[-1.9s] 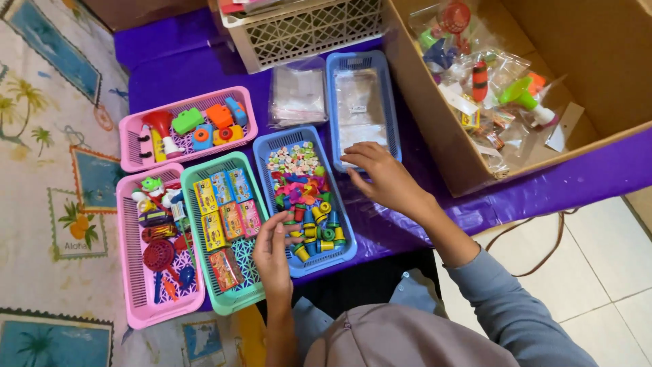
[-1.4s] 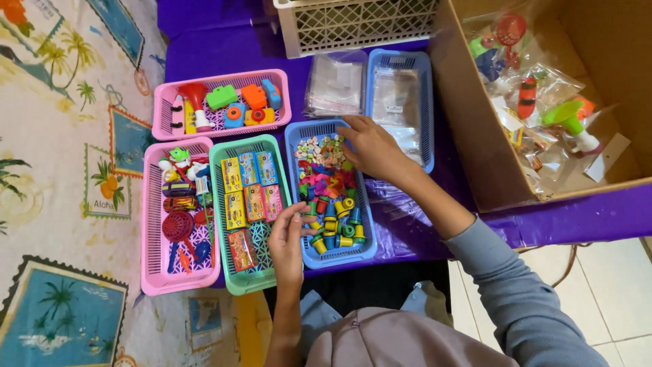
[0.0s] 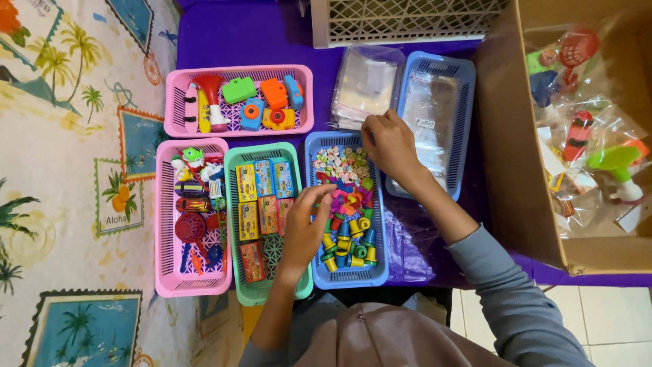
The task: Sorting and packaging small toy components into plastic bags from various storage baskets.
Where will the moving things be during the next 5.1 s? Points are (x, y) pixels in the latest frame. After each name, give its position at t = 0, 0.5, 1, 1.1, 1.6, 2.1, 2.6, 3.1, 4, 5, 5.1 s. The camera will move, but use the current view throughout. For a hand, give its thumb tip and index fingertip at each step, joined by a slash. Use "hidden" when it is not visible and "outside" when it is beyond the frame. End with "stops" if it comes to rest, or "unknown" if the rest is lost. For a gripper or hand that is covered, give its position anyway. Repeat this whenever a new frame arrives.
clear plastic bag with white header: (366, 88) (366, 88) (366, 106) (363, 116) (344, 177) (333, 179) (317, 197) (304, 193) (295, 199) (274, 195) (271, 198)
left hand: (327, 194)/(336, 184) (358, 174)/(349, 146) (356, 167)/(348, 146) (353, 168)/(348, 144) (343, 148)/(351, 142) (312, 147)/(314, 147) (305, 170)/(302, 165) (273, 178)/(271, 175) (279, 178)/(281, 179) (259, 201)/(261, 182) (262, 199)/(261, 176)
right hand: (367, 133)/(366, 133) (367, 135)/(367, 135) (368, 150)/(369, 147) (366, 156)/(368, 151) (342, 200)/(349, 203) (341, 181)/(335, 173) (328, 171)/(323, 145) (294, 186)/(302, 124) (290, 172)/(290, 139) (287, 161)/(286, 157) (282, 166)/(281, 160)

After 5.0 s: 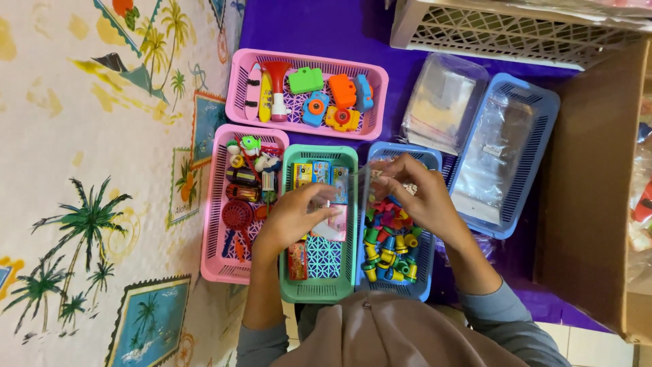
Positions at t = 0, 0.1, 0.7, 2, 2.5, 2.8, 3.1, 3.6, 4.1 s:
blue toy camera with orange lens: (364, 93) (364, 93) (364, 93) (368, 104) (408, 163) (423, 196) (425, 227) (418, 271) (412, 301)
clear plastic bag with white header: (341, 202) (339, 205) (328, 207) (333, 218) (347, 255) (360, 275) (375, 288) (391, 331) (394, 345)
left hand: (336, 212)/(336, 190) (342, 212)/(338, 185) (332, 192)/(332, 189) (334, 200)/(335, 196) (357, 237)/(355, 232) (364, 258)/(363, 249) (377, 282)/(375, 271) (391, 317)/(389, 294) (393, 333)/(391, 306)
right hand: (377, 180)/(377, 176) (371, 185)/(372, 179) (385, 141)/(376, 135) (374, 122)/(389, 105) (424, 179)/(416, 151) (438, 201)/(433, 177) (434, 241)/(439, 214) (447, 298)/(442, 286) (443, 338)/(438, 323)

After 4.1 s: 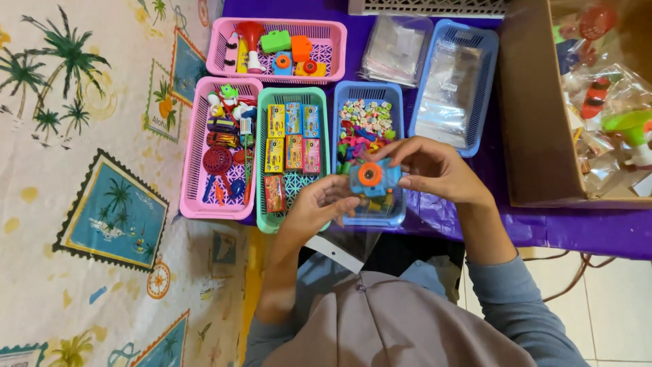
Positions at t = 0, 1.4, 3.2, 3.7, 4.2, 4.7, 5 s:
blue toy camera with orange lens: (374, 177) (368, 213) (369, 197) (381, 194) (384, 190) (386, 188) (384, 193)
clear plastic bag with white header: (357, 210) (358, 224) (372, 197) (377, 190) stops
left hand: (357, 203)/(356, 188) (359, 202)/(362, 191) (352, 175)/(354, 178) (372, 179)/(373, 172) (374, 171)/(380, 169) (378, 178)/(381, 166) (374, 174)/(378, 177)
right hand: (397, 181)/(389, 164) (387, 197)/(395, 193) unknown

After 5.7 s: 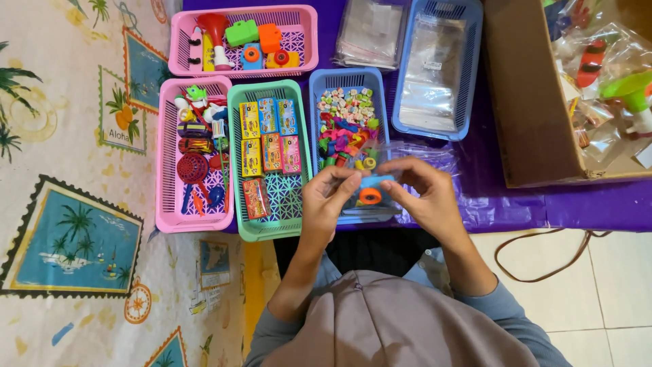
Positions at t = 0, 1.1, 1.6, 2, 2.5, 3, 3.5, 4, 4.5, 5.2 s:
blue toy camera with orange lens: (373, 190) (374, 198) (379, 194) (388, 178) (397, 175) (369, 193) (370, 195) (366, 196) (373, 199) (365, 182)
clear plastic bag with white header: (371, 187) (373, 184) (375, 179) (386, 169) (399, 172) (369, 181) (371, 183) (367, 181) (373, 190) (364, 175)
left hand: (361, 176)/(364, 172) (366, 177)/(368, 172) (365, 177)/(367, 176) (382, 196)/(368, 160) (378, 198)/(371, 174) (364, 175)/(366, 179) (359, 170)/(366, 175) (354, 169)/(362, 178) (356, 174)/(366, 178) (354, 179)/(350, 159)
right hand: (379, 182)/(381, 164) (384, 181)/(384, 183) (397, 178)/(393, 170) (412, 159)/(408, 160) (421, 154)/(420, 156) (382, 180)/(385, 176) (384, 174)/(386, 170) (379, 178)/(384, 156) (378, 175)/(385, 167) (368, 193)/(377, 163)

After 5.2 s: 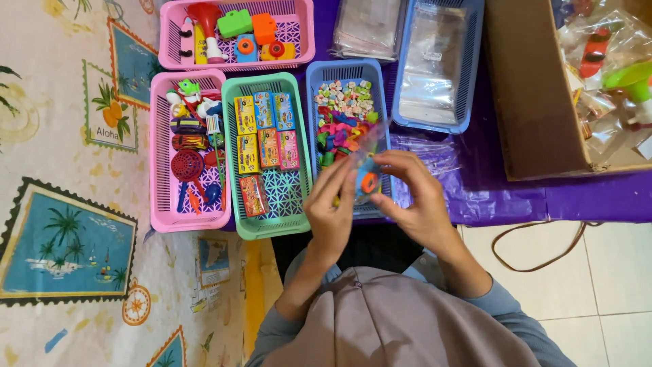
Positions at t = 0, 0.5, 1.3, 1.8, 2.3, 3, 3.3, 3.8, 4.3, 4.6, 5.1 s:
blue toy camera with orange lens: (367, 178) (375, 184) (364, 200) hidden hidden hidden hidden hidden (363, 207) (358, 206) (370, 205)
clear plastic bag with white header: (366, 170) (373, 169) (366, 185) (378, 202) (383, 204) (383, 204) (383, 205) (385, 203) (370, 194) (363, 192) (374, 191)
thin clear adhesive backing strip: hidden hidden hidden hidden hidden hidden hidden (393, 174) (419, 154) (438, 151) (436, 161)
left hand: (355, 175)/(351, 154) (352, 171)/(343, 147) (355, 167)/(356, 156) (374, 184)/(378, 168) (371, 187)/(380, 172) (372, 186)/(385, 171) (370, 186)/(381, 172) (374, 188)/(391, 172) (359, 176)/(368, 160) (348, 171)/(355, 156) (356, 169)/(361, 158)
right hand: (370, 189)/(379, 158) (396, 157)/(386, 149) (393, 171)/(391, 168) (380, 176)/(377, 175) (385, 176)/(381, 175) (388, 174)/(386, 174) (385, 175)/(382, 175) (397, 168)/(396, 170) (445, 145)/(445, 145) (471, 143)/(474, 143) (461, 155)/(466, 155)

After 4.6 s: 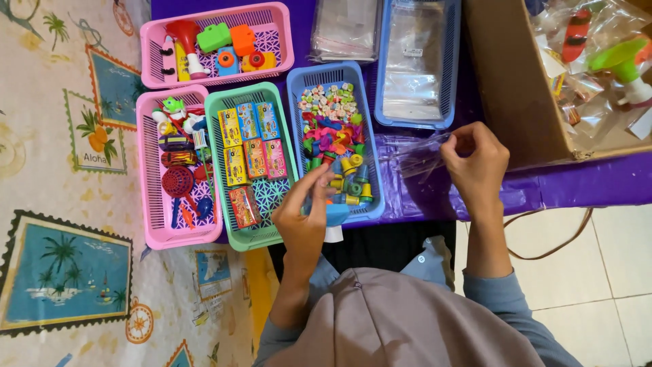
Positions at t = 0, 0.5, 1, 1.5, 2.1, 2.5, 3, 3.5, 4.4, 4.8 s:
blue toy camera with orange lens: (336, 214) (349, 211) (360, 210) (363, 210) (377, 216) (381, 212) (374, 213) stops
clear plastic bag with white header: (340, 200) (352, 197) (361, 196) (364, 196) (376, 209) (379, 208) (374, 206) (368, 201) (370, 209) (371, 207)
left hand: (323, 180)/(329, 164) (332, 177)/(337, 165) (344, 174)/(348, 163) (347, 174)/(349, 163) (352, 176)/(356, 169) (382, 193)/(374, 173) (362, 177)/(365, 166) (351, 174)/(353, 165) (350, 184)/(355, 187) (349, 183)/(356, 186)
right hand: (452, 139)/(454, 139) (446, 150)/(451, 151) (452, 148)/(449, 144) (453, 149)/(446, 141) (389, 181)/(384, 172) (392, 173)/(389, 164) (394, 169)/(386, 162) (391, 170)/(383, 158) (400, 184)/(394, 190) (406, 183)/(395, 190)

